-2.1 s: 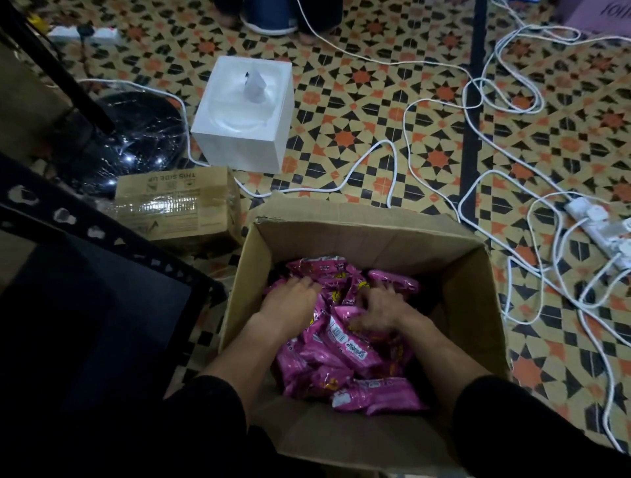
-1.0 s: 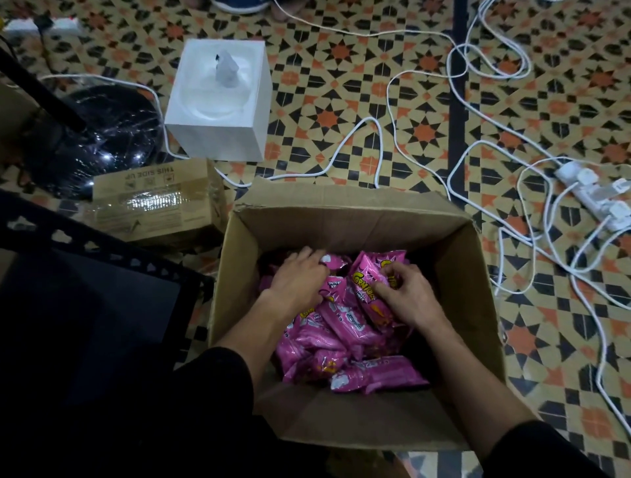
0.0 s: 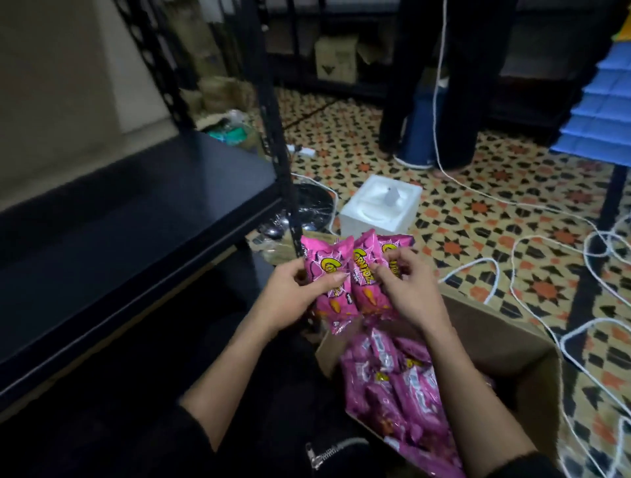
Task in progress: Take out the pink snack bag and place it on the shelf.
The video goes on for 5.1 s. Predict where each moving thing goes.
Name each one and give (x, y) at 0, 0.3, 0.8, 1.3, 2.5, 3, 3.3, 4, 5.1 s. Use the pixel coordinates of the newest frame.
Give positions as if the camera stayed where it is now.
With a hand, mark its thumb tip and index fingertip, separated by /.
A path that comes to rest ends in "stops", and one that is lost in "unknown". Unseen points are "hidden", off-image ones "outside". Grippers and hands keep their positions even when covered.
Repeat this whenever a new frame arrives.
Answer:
pink snack bag: (329, 276) (171, 258) outside outside outside outside outside outside outside
pink snack bag: (340, 313) (225, 303) (18, 313) outside outside outside outside outside outside
pink snack bag: (370, 273) (252, 229) (46, 223) (45, 235) (59, 231) stops
pink snack bag: (396, 256) (294, 204) (120, 186) (117, 212) (154, 192) stops
left hand: (346, 279)/(340, 276) (171, 249)/(189, 249) outside outside outside outside outside outside outside
right hand: (371, 263)/(380, 265) (246, 215)/(261, 221) (16, 200)/(35, 207) (1, 214)/(28, 215) outside outside outside outside outside

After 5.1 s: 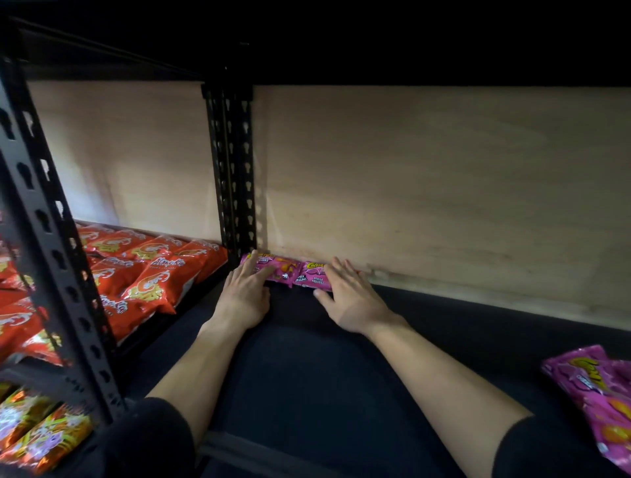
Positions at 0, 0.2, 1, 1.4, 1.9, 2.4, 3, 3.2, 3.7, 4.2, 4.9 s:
pink snack bag: (596, 399) (596, 399) (596, 399) (553, 381) (379, 332) (252, 288) (262, 278) (265, 277) (259, 278) (257, 277) (251, 277)
pink snack bag: (622, 379) (622, 379) (607, 388) (561, 382) (448, 349) (387, 328) (387, 331) (386, 330) (387, 331) (371, 331) (301, 327)
left hand: (263, 289)/(275, 263) (274, 304)/(278, 279) (568, 397)/(540, 384) (574, 373)/(510, 351) (394, 339)/(381, 324) (270, 280)/(233, 272) (277, 272)/(239, 263) (279, 269)/(242, 261) (261, 265)/(229, 266) (260, 266)/(217, 267) (275, 300)/(273, 301)
right hand: (316, 287)/(326, 261) (332, 290)/(337, 271) outside outside/(630, 392) (493, 359)/(487, 345) (407, 329)/(406, 327) (405, 326)/(405, 323) (405, 327)/(404, 325) (404, 329)/(402, 327) (386, 330)/(388, 320) (312, 321)/(323, 305)

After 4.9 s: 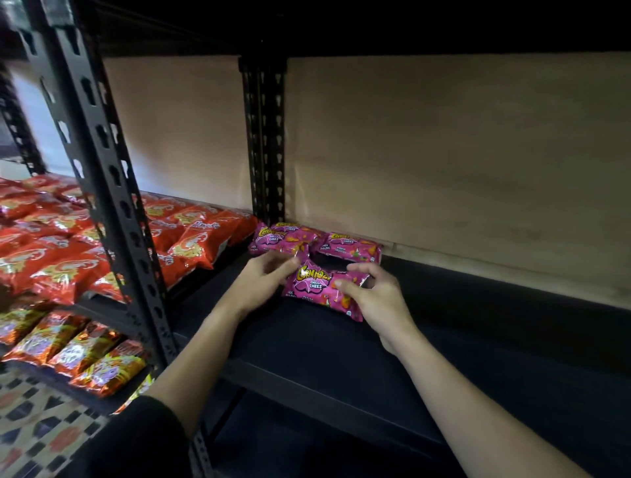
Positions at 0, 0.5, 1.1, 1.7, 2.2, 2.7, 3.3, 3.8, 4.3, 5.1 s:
pink snack bag: (323, 288) (289, 268) (277, 258) (276, 261) stops
left hand: (301, 260)/(298, 261) (269, 255)/(264, 249) (256, 244)/(247, 237) (250, 244)/(242, 240) (252, 253)/(233, 251) (329, 306)/(318, 295) outside outside outside outside
right hand: (333, 281)/(344, 268) (332, 284)/(340, 276) (340, 289)/(340, 285) (341, 289)/(339, 287) (343, 295)/(338, 292) (424, 350)/(420, 342) outside unknown

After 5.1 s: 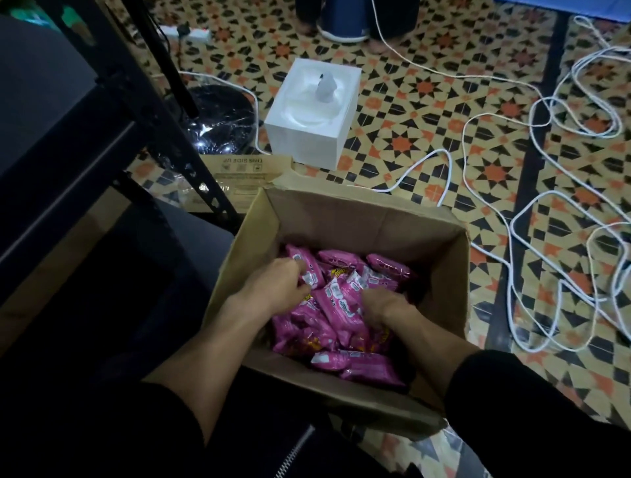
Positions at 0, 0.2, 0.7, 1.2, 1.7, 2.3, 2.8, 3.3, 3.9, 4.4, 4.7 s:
pink snack bag: hidden hidden hidden hidden hidden (307, 323) (224, 320) outside hidden hidden hidden
pink snack bag: hidden hidden hidden hidden hidden (323, 309) (247, 250) outside hidden outside outside
pink snack bag: hidden (351, 323) (320, 335) (373, 335) (366, 335) (356, 335) (303, 279) outside outside outside outside
pink snack bag: hidden hidden (360, 287) (351, 284) (348, 278) (339, 270) (256, 181) outside outside outside outside
left hand: (309, 285)/(305, 274) (308, 288)/(301, 279) (290, 293)/(287, 288) (319, 352)/(322, 330) (311, 337)/(313, 318) (301, 317)/(298, 313) (240, 290)/(212, 290) unknown
right hand: (370, 316)/(367, 306) (348, 281)/(352, 284) (304, 305)/(321, 312) (358, 297)/(364, 290) (356, 289)/(363, 276) (346, 282)/(351, 269) (266, 212)/(271, 176) unknown

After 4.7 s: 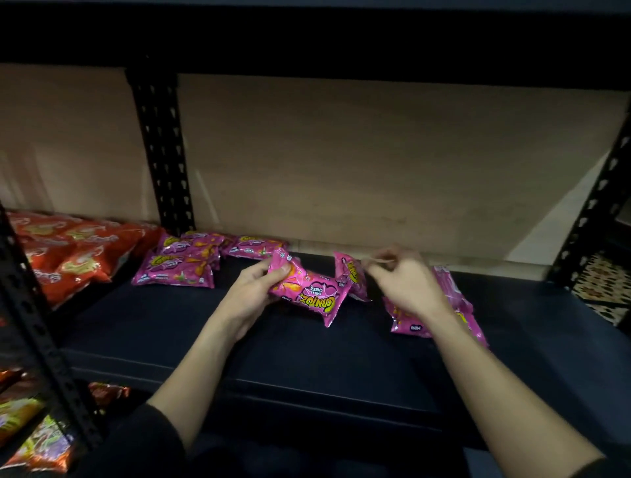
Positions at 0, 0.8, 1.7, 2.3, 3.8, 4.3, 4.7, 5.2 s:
pink snack bag: (310, 289) (257, 246) (254, 252) stops
pink snack bag: (351, 276) (351, 276) (351, 276) (351, 276) (351, 276) (351, 276) (348, 275) (307, 285)
left hand: (291, 268)/(300, 266) (261, 274)/(256, 265) (232, 252)/(227, 234) (224, 248)/(218, 237) (157, 257)/(144, 253) (167, 259)/(157, 250) (275, 294)/(278, 294) (286, 287)/(289, 288)
right hand: (364, 262)/(371, 259) (268, 267)/(269, 266) (263, 266)/(274, 265) (261, 263)/(274, 258) (278, 263)/(292, 257) (280, 284)/(290, 271) (330, 292)/(352, 272) (307, 286)/(312, 277)

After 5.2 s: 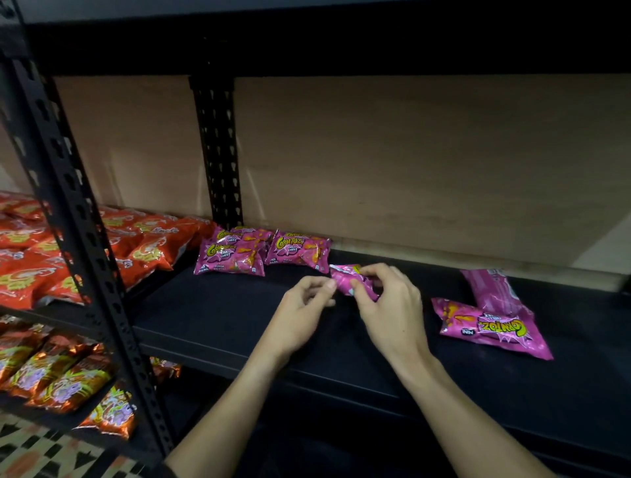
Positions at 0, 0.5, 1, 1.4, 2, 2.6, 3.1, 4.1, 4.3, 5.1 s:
pink snack bag: (353, 282) (285, 273) (229, 270) (219, 266) (213, 267) (208, 270) (200, 276) stops
pink snack bag: (491, 328) (491, 328) (491, 328) (491, 328) (491, 328) (491, 328) (491, 328) (396, 295) (361, 283) (232, 284)
left hand: (334, 281)/(335, 283) (266, 264)/(265, 263) (211, 260)/(218, 253) (198, 254)/(196, 250) (192, 252)/(183, 246) (183, 253)/(179, 248) (220, 269)/(220, 263) (366, 315)/(352, 294) (367, 339)/(340, 292) (202, 273)/(203, 273)
right hand: (354, 282)/(359, 274) (327, 271)/(335, 258) (248, 283)/(251, 283) (239, 273)/(244, 282) (236, 272)/(246, 283) (240, 268)/(246, 274) (295, 284)/(297, 276) (396, 271)/(412, 249) (376, 266)/(390, 254) (277, 314)/(278, 320)

